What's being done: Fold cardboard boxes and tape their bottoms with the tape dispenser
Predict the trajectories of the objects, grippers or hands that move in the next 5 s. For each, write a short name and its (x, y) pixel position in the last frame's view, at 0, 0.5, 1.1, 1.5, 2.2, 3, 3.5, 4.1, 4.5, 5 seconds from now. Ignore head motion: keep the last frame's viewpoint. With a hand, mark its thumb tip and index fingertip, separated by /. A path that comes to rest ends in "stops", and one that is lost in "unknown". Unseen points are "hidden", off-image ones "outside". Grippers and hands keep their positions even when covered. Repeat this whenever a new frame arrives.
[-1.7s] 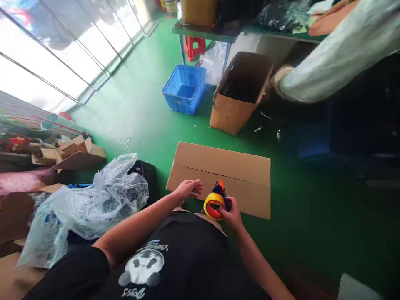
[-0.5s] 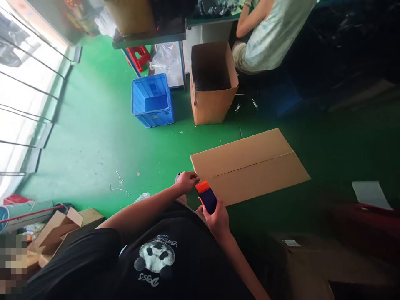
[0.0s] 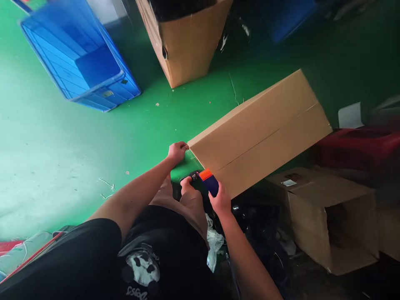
orange and blue tape dispenser with yellow tape roll: (210, 182) (211, 183) (211, 180) (212, 180) (211, 181) (212, 183) (229, 210) (229, 207) (234, 214) (231, 211)
left hand: (188, 148)/(187, 151) (190, 147)/(189, 149) (192, 145)/(190, 148) (192, 148)/(190, 150) (187, 151)/(186, 148) (194, 148)/(195, 145) (194, 145)/(193, 142) (197, 143)/(188, 138) (198, 144)/(191, 139) (210, 160)/(211, 148)
right hand: (211, 193)/(217, 183) (211, 191)/(218, 183) (209, 188)/(218, 180) (209, 188)/(219, 180) (208, 189)/(218, 181) (214, 194)/(220, 182) (231, 218)/(237, 209) (231, 215)/(236, 208) (236, 223)/(240, 216) (233, 219)/(237, 212)

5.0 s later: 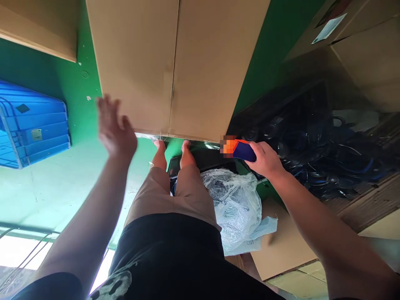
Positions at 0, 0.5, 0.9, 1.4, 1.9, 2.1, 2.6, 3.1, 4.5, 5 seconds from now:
orange and blue tape dispenser with yellow tape roll: (238, 150) (237, 149) (242, 150) (238, 147) (239, 146) (241, 159) (201, 69) (202, 76) stops
left hand: (131, 119)/(126, 100) (193, 149)/(198, 129) (192, 148)/(197, 130) (191, 148)/(196, 130) (190, 148)/(193, 129) (188, 147)/(192, 128) (182, 145)/(186, 126) (182, 145)/(187, 123) (183, 145)/(187, 124) (183, 144)/(190, 124)
right hand: (245, 157)/(246, 145) (244, 157)/(243, 145) (249, 156)/(248, 146) (249, 155)/(243, 141) (238, 157)/(245, 148) (240, 162)/(248, 158) (201, 81)/(212, 75) (218, 146)/(216, 137) (226, 134)/(215, 142) (231, 129)/(217, 136)

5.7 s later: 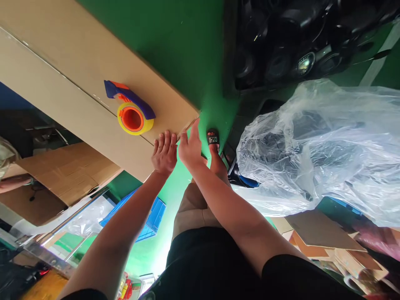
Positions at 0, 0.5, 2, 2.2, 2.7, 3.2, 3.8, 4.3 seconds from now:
left hand: (175, 148)/(174, 135) (173, 150)/(175, 135) (173, 150)/(174, 136) (173, 150)/(174, 136) (174, 150)/(174, 137) (174, 151)/(176, 137) (176, 151)/(178, 137) (196, 167)/(193, 159)

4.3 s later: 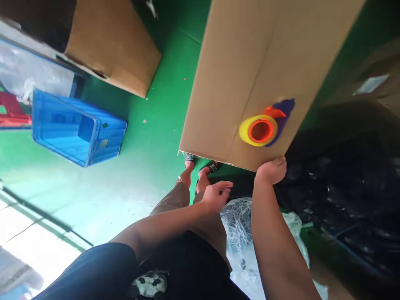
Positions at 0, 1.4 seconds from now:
left hand: (232, 191)/(234, 184) (184, 151)/(187, 154)
right hand: (285, 160)/(276, 157) (293, 163)/(288, 161)

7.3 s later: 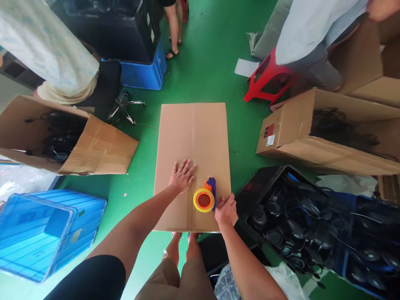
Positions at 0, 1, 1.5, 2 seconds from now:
orange and blue tape dispenser with yellow tape roll: (206, 196) (206, 196) (203, 195) (199, 186)
left hand: (194, 177)/(195, 164) (186, 176)/(195, 167) (182, 186)/(193, 179) (185, 187)/(195, 183)
right hand: (223, 199)/(233, 195) (222, 197)/(223, 193) (205, 200)/(213, 194) (202, 197)/(206, 194)

